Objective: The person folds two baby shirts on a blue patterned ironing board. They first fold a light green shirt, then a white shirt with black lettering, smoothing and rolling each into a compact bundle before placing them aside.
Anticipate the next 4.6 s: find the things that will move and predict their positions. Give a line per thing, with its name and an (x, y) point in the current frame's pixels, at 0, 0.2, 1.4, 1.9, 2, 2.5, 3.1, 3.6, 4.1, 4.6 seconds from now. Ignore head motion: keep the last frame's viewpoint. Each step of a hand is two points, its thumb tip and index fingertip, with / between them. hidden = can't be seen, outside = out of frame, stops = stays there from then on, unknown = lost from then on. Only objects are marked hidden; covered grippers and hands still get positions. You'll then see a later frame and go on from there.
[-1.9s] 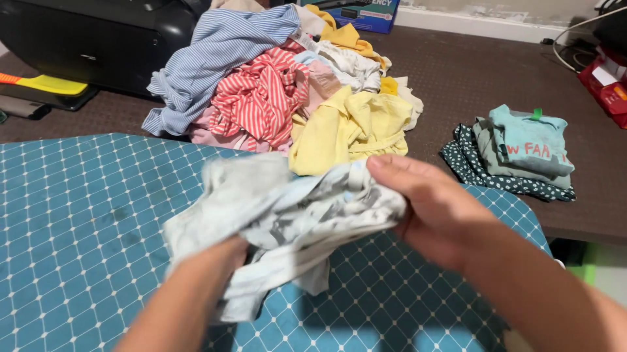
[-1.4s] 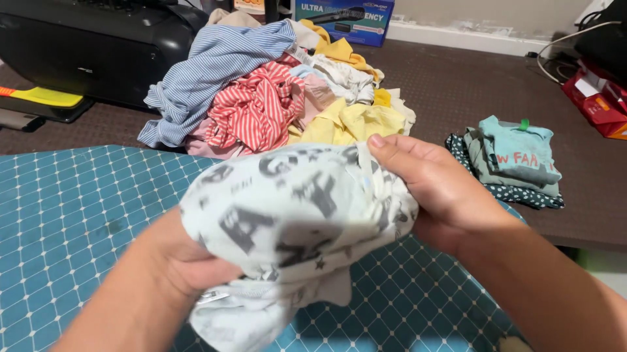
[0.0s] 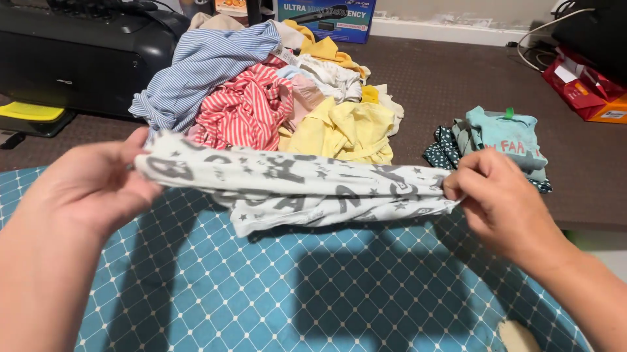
white baby shirt with black letters: (299, 186) (308, 201) (363, 175) (359, 65) (351, 87) (346, 52) (324, 186) (288, 160) (306, 131) (374, 32)
left hand: (145, 152)/(155, 136) (163, 166)/(172, 159) (215, 170)/(220, 157) (109, 59)/(130, 47) (172, 133)/(176, 138) (148, 129)/(167, 115) (309, 238)/(305, 165) (240, 79)/(261, 73) (218, 54)/(231, 52) outside
right hand: (459, 200)/(451, 192) (445, 198)/(439, 190) (501, 111)/(452, 109) (466, 117)/(453, 99) (457, 150)/(443, 140) (482, 109)/(470, 92) (398, 195)/(374, 179) (386, 226)/(369, 198) (450, 95)/(442, 93) outside

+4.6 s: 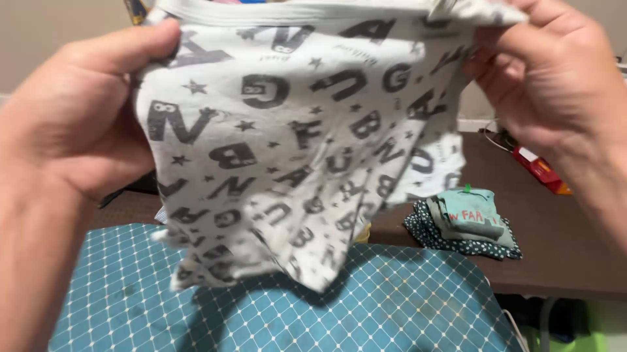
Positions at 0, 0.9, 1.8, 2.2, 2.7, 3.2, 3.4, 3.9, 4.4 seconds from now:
white baby shirt with black letters: (304, 137) (292, 209) (267, 204) (267, 272) (278, 291) (282, 309) (277, 310) (285, 304) (278, 265)
left hand: (176, 30)/(217, 50) (260, 242)/(276, 217) (165, 239)/(171, 207) outside/(155, 331) outside (219, 228)/(219, 223) (193, 212)/(201, 196) (226, 216)/(222, 197) (184, 171)/(183, 166)
right hand: (485, 45)/(478, 20) (316, 109)/(306, 102) (398, 249)/(395, 230) (379, 347)/(381, 335) outside (382, 277)/(407, 258) (411, 261)/(422, 264) (354, 241)/(362, 215) (379, 201)/(388, 196)

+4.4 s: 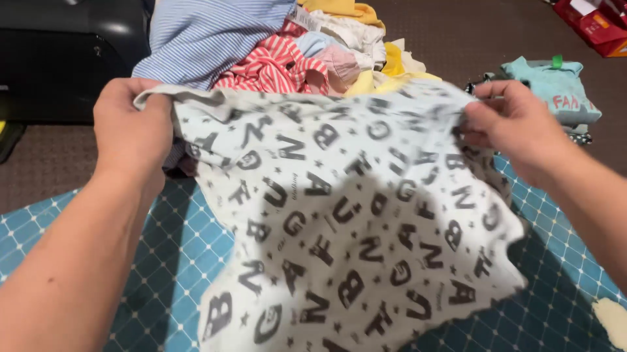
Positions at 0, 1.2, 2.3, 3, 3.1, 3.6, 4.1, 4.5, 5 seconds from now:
white baby shirt with black letters: (348, 215) (372, 251) (360, 209) (361, 205) (363, 203) (375, 189) (367, 267) (371, 284) (375, 285)
left hand: (169, 99)/(162, 90) outside (234, 233)/(223, 224) (231, 206)/(225, 199) (241, 214)/(223, 200) (165, 190)/(194, 176) (202, 343)/(196, 292) (241, 296)/(208, 278) (259, 288)/(272, 237)
right hand: (468, 112)/(470, 103) (550, 313)/(529, 298) (490, 202)/(484, 212) (490, 196)/(487, 207) (488, 202)/(484, 209) (550, 166)/(518, 166) (528, 262)/(502, 260) (511, 237)/(516, 237) (465, 276)/(458, 254)

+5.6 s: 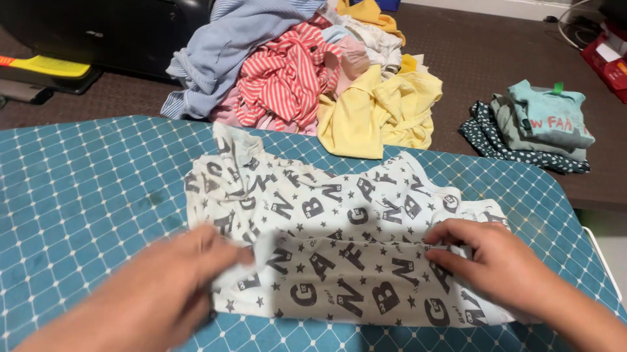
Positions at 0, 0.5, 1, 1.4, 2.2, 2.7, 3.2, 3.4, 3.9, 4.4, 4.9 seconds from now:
left hand: (199, 299)/(240, 270) (266, 274)/(264, 224) (326, 281)/(324, 227) (322, 293)/(317, 233) (335, 282)/(329, 227) (232, 168)/(209, 130) (246, 140)/(244, 141) (222, 93)/(229, 96) (228, 122)/(212, 111) (227, 161)/(219, 137) (252, 152)/(256, 113)
right hand: (428, 255)/(429, 248) (427, 249)/(429, 241) (334, 292)/(334, 244) (411, 284)/(416, 233) (348, 275)/(351, 230) (430, 204)/(438, 166) (414, 170)/(417, 161) (430, 155)/(430, 158) (458, 188)/(464, 201) (509, 209)/(516, 207) (416, 176)/(413, 142)

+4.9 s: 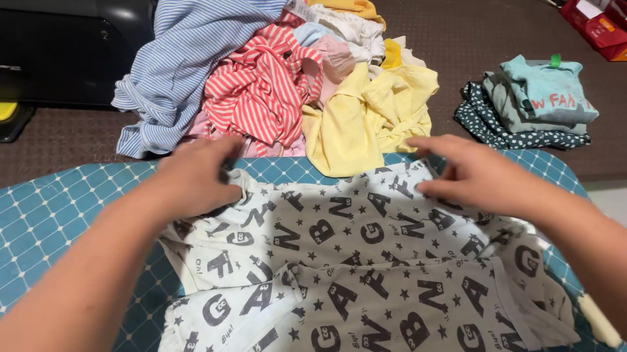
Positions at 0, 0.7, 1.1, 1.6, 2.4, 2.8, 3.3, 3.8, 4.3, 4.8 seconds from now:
white baby shirt with black letters: (358, 269) (356, 259) (359, 258) (363, 305) (369, 324) (346, 307) (342, 300) (345, 307) (352, 308) (345, 304)
left hand: (237, 186)/(234, 140) (234, 133)/(226, 128) (209, 151)/(203, 136) outside/(198, 332) (348, 304)/(355, 249) (370, 307)/(348, 248) (278, 269)/(249, 219) (374, 296)/(359, 246) (282, 263)/(260, 225) (344, 258)/(340, 260)
right hand: (423, 186)/(413, 147) (428, 168)/(420, 150) (457, 190)/(459, 177) (510, 319)/(494, 292) (452, 327)/(434, 287) (405, 309)/(405, 251) (487, 260)/(505, 217) (389, 302)/(387, 250) (484, 277)/(492, 229) outside/(437, 341)

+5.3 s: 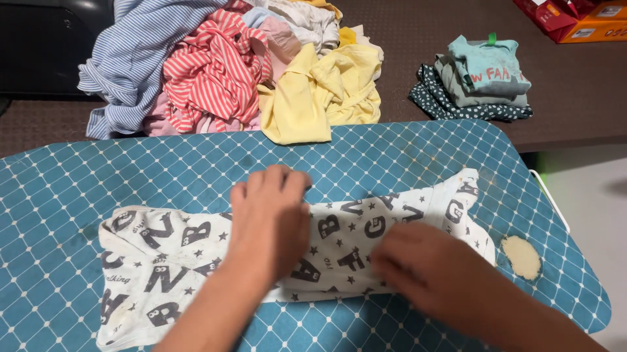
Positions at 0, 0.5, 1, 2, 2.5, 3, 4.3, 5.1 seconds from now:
white baby shirt with black letters: (304, 254) (300, 254) (305, 253) (301, 254) (307, 254) (310, 254) (284, 246) (289, 251)
left hand: (299, 205)/(304, 185) (357, 259)/(349, 210) (356, 260)/(348, 211) (355, 259)/(345, 211) (355, 259)/(346, 210) (353, 259)/(344, 211) (452, 184)/(431, 161) (477, 192)/(474, 183)
right hand: (380, 269)/(383, 265) (386, 219)/(385, 185) (462, 204)/(487, 192) (497, 213)/(499, 229) (499, 243)/(508, 240) (473, 190)/(477, 188) (491, 200)/(478, 190) (471, 205)/(474, 190)

